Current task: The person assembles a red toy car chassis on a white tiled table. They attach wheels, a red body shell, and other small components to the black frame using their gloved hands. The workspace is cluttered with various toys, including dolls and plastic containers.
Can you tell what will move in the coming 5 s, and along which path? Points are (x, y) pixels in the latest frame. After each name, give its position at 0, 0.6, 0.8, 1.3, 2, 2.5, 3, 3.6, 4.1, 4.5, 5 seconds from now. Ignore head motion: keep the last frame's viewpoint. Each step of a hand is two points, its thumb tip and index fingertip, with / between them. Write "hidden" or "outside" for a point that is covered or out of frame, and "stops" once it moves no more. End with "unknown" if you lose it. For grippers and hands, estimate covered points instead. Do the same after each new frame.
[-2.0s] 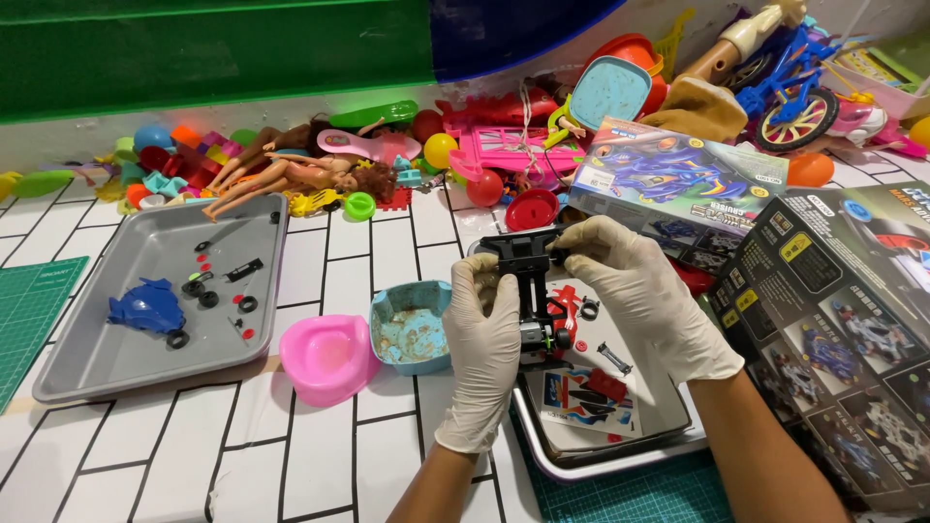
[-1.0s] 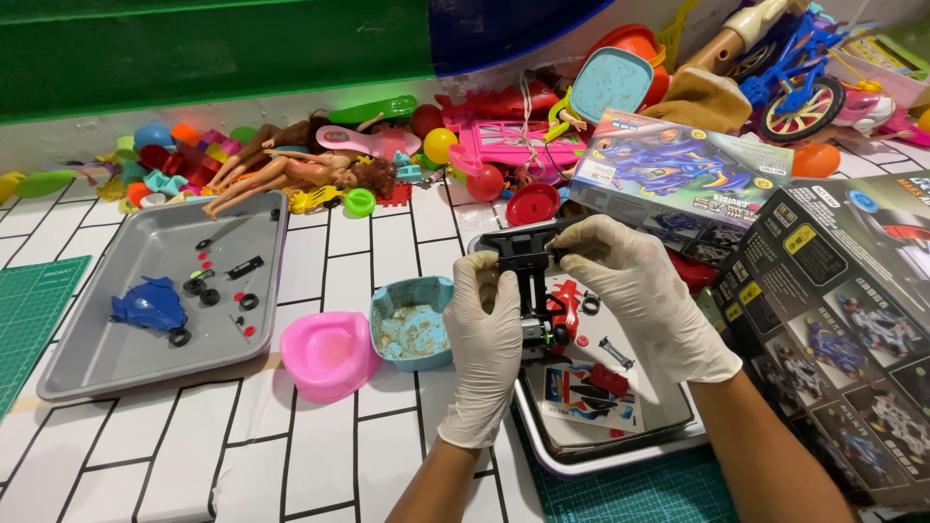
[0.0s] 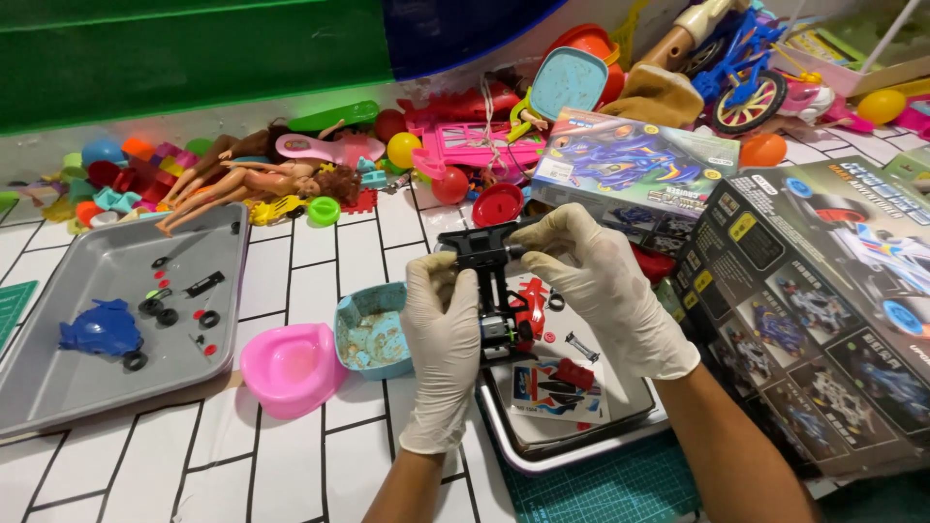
black toy car chassis: (491, 286) (485, 290) (487, 290) (412, 257) (423, 253) (497, 262) (542, 295) (444, 257) stops
small black tire: (519, 253) (513, 254) (517, 253) hidden hidden hidden hidden hidden (498, 283) stops
left hand: (466, 271)/(453, 259) (459, 272)/(449, 265) (464, 270)/(453, 260) (392, 260)/(358, 243) (407, 259)/(367, 237) (460, 264)/(459, 239) (504, 292)/(515, 275) (464, 268)/(452, 247) (475, 266)/(461, 243) (475, 266)/(463, 242) (466, 265)/(455, 240)
right hand: (513, 266)/(523, 245) (513, 258)/(514, 239) (513, 261)/(516, 243) (478, 314)/(478, 296) (493, 264)/(491, 269) (552, 212)/(548, 226) (553, 216)/(552, 221) (511, 256)/(518, 233) (496, 296)/(488, 269) (493, 299)/(488, 274) (488, 297)/(483, 276)

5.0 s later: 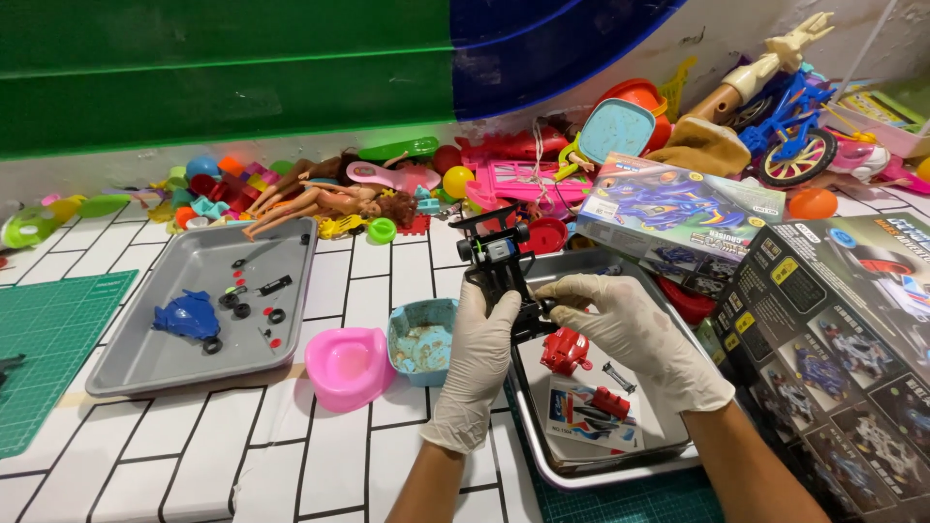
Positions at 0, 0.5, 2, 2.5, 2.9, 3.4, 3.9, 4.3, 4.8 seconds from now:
black toy car chassis: (503, 276) (502, 275) (480, 271) (481, 270) (480, 275) (481, 277) (481, 270) (500, 266) (512, 269)
small black tire: (546, 307) (546, 306) (534, 293) (533, 292) (532, 283) (532, 286) (526, 271) (539, 265) (547, 258)
left hand: (519, 283)/(510, 260) (518, 292)/(505, 261) (508, 277)/(495, 269) (514, 288)/(494, 273) (515, 285)/(475, 254) (515, 294)/(474, 266) (492, 278)/(454, 255) (502, 294)/(512, 258) (544, 299)/(520, 245)
right hand: (538, 313)/(534, 295) (537, 314)/(533, 298) (534, 302)/(527, 275) (540, 297)/(531, 273) (528, 296)/(532, 273) (537, 300)/(534, 281) (509, 331)/(524, 253) (527, 335)/(534, 245) (527, 324)/(541, 241)

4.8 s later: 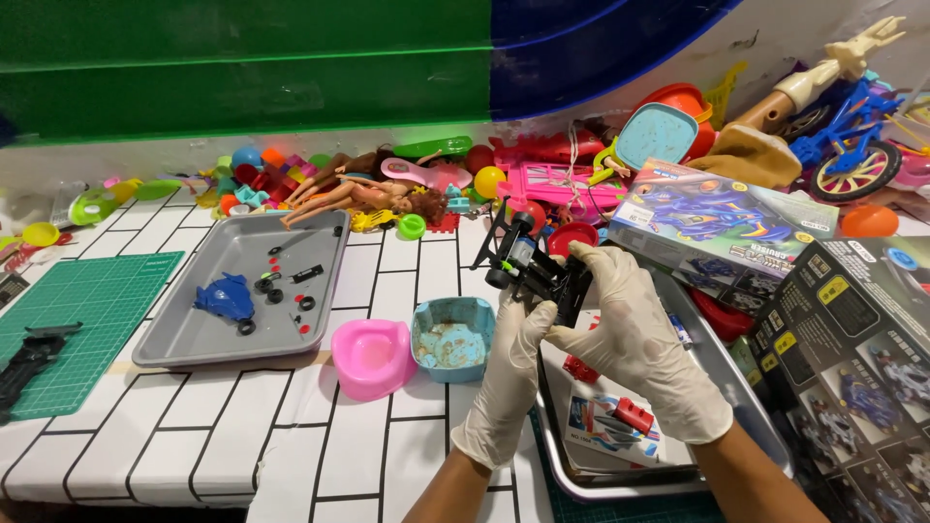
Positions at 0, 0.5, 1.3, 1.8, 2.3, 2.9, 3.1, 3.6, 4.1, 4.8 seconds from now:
black toy car chassis: (539, 272) (540, 273) (504, 273) (511, 269) (625, 293) (569, 319) stops
small black tire: (575, 263) (577, 264) (544, 266) (544, 252) (536, 272) (526, 294) (528, 291) hidden hidden hidden
small black tire: hidden hidden hidden (610, 261) (670, 228) (615, 254) (600, 265) (592, 271) (589, 275) (581, 278)
left hand: (569, 303)/(549, 247) (573, 302)/(540, 252) (517, 278)/(501, 272) (543, 295)/(517, 264) (586, 327)/(611, 284) (547, 289)/(546, 279) (553, 292)/(553, 277) (557, 289)/(543, 269) (564, 297)/(564, 282) (550, 285)/(543, 291)
right hand: (551, 328)/(570, 245) (559, 339)/(567, 252) (630, 348)/(636, 329) (602, 278)/(600, 276) (657, 246)/(668, 225) (620, 263)/(628, 248) (592, 279)/(605, 256) (577, 284)/(588, 260) (590, 289)/(591, 267) (583, 285)/(580, 271)

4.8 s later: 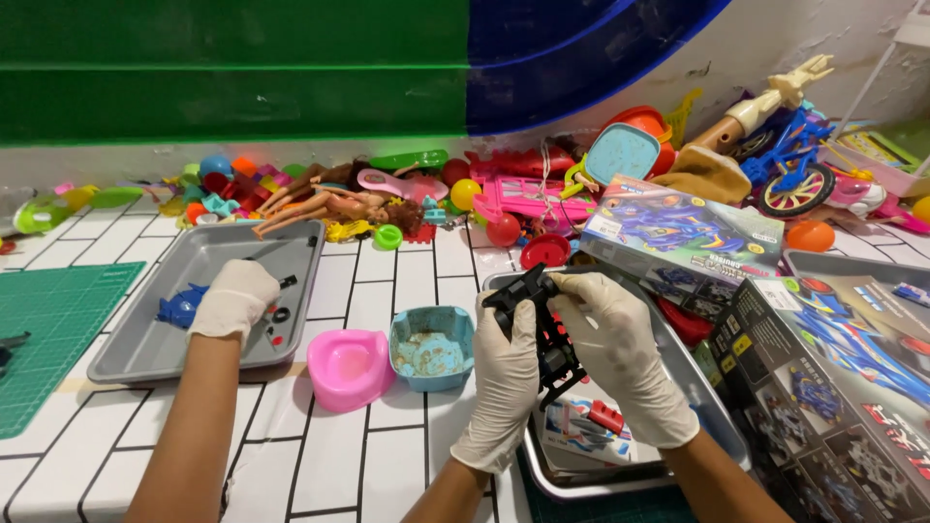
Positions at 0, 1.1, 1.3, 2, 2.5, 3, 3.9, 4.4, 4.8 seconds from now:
black toy car chassis: (546, 328) (509, 318) (487, 317) (484, 314) (497, 316) (509, 314) (507, 319) (520, 301) (517, 302)
red toy car body shell: (576, 341) (576, 341) (563, 345) (566, 311) (521, 310) (502, 323) (517, 317) (535, 297) (524, 298)
small black tire: hidden hidden hidden hidden hidden hidden (467, 297) (483, 282) (480, 284)
small black tire: (552, 286) (515, 275) (488, 269) (486, 271) (500, 269) (516, 267) (512, 269) (528, 256) (525, 256)
left hand: (523, 294)/(516, 299) (490, 281)/(479, 281) (460, 282)/(437, 285) (443, 282)/(432, 277) (454, 282)/(449, 271) (474, 279)/(483, 264) (500, 289)/(486, 283) (546, 292)/(535, 279) (543, 293)/(531, 281)
right hand: (554, 294)/(552, 279) (562, 319)/(554, 299) (534, 375)/(541, 346) (586, 338)/(576, 295) (560, 334)/(549, 290) (538, 356)/(513, 295) (539, 328)/(531, 293) (544, 319)/(543, 278) (537, 321)/(537, 279)

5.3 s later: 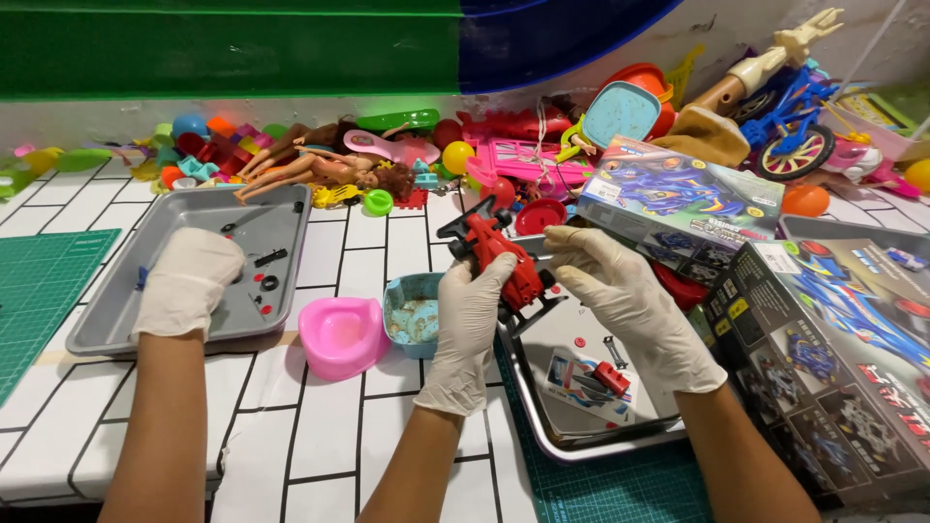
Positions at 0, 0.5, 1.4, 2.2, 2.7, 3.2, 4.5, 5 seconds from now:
black toy car chassis: (498, 264) (482, 263) (521, 296) (500, 284) (533, 319) (531, 314) (553, 293) (549, 285)
red toy car body shell: (504, 261) (477, 262) (536, 275) (566, 335) stops
small black tire: (503, 218) (485, 218) hidden (500, 242) hidden hidden hidden (569, 244)
thin black bumper piece: (615, 352) hidden hidden hidden hidden hidden (517, 252) (534, 231)
left hand: (518, 253)/(504, 244) (504, 251)/(490, 241) (506, 249)/(500, 259) (479, 239)/(466, 247) (535, 263)/(532, 277) (521, 268)/(522, 263) (539, 298)/(542, 283) (543, 282)/(545, 254)
right hand: (540, 272)/(536, 238) (599, 344)/(608, 338) (542, 301)/(552, 263) (598, 330)/(599, 330) (541, 282)/(529, 272) (543, 292)/(536, 275) (567, 270)/(575, 248) (559, 265)/(573, 240)

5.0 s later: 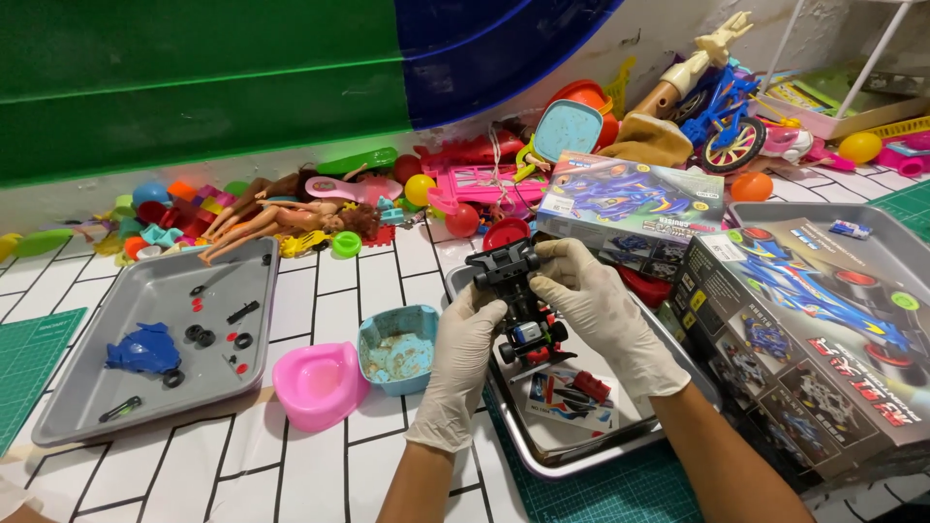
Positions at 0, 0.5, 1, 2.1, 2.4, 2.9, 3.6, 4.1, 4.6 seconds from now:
black toy car chassis: (519, 301) (520, 298) (520, 302) (463, 288) (470, 292) (471, 295) (471, 301) (473, 290) (482, 284)
small black tire: hidden (485, 273) hidden (422, 277) (428, 279) (432, 276) (431, 282) hidden hidden
small black tire: (532, 259) (540, 261) (535, 261) (454, 244) (462, 247) (474, 253) (470, 257) (467, 244) (479, 241)
thin black bumper piece: (496, 251) (505, 245) (499, 250) (419, 251) (429, 248) (442, 250) (436, 252) (433, 249) (447, 245)
left hand: (512, 299)/(510, 271) (511, 295)/(508, 272) (516, 292)/(520, 289) (456, 297)/(449, 283) (466, 292)/(456, 275) (465, 290)/(459, 274) (456, 284)/(455, 273) (460, 277)/(454, 266) (474, 278)/(459, 259)
right hand: (525, 280)/(536, 254) (522, 290)/(534, 253) (522, 289)/(531, 251) (558, 322)/(549, 314) (555, 329)/(547, 322) (547, 327)/(536, 322) (547, 329)/(542, 324) stops

